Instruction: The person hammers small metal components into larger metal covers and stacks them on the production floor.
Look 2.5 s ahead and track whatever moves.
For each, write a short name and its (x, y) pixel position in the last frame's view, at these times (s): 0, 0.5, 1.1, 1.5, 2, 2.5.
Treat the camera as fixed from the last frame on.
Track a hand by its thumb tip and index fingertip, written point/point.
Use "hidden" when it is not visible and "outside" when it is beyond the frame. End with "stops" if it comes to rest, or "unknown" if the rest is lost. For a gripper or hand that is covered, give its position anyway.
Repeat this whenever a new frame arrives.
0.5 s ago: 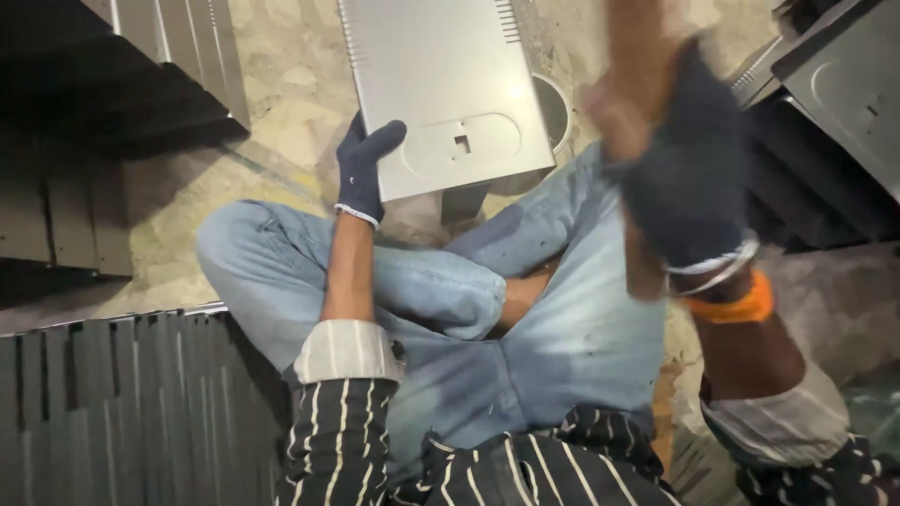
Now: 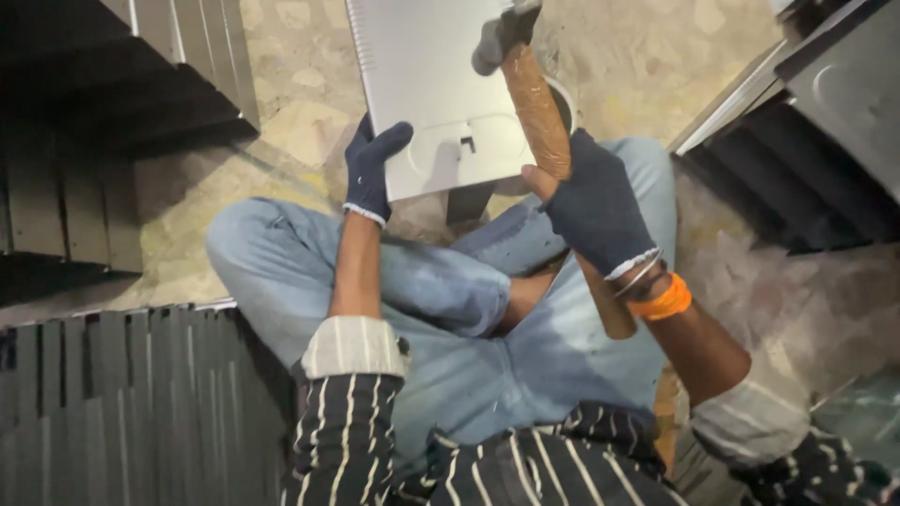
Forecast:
silver vented metal cover: (447, 82) (435, 88) (430, 88) (434, 86) (426, 78) outside
wooden-handled hammer: (553, 152) (540, 137) (526, 84) (551, 57) (551, 57) hidden
left hand: (404, 137)/(397, 111) (400, 140)/(394, 115) (386, 142)/(382, 122) (388, 142)/(385, 124) (366, 144)/(371, 121) (274, 66)/(303, 74)
right hand: (522, 181)/(546, 174) (511, 143)/(532, 137) (509, 101)/(506, 88) (524, 87)/(521, 78) (501, 106)/(514, 73) (506, 10)/outside

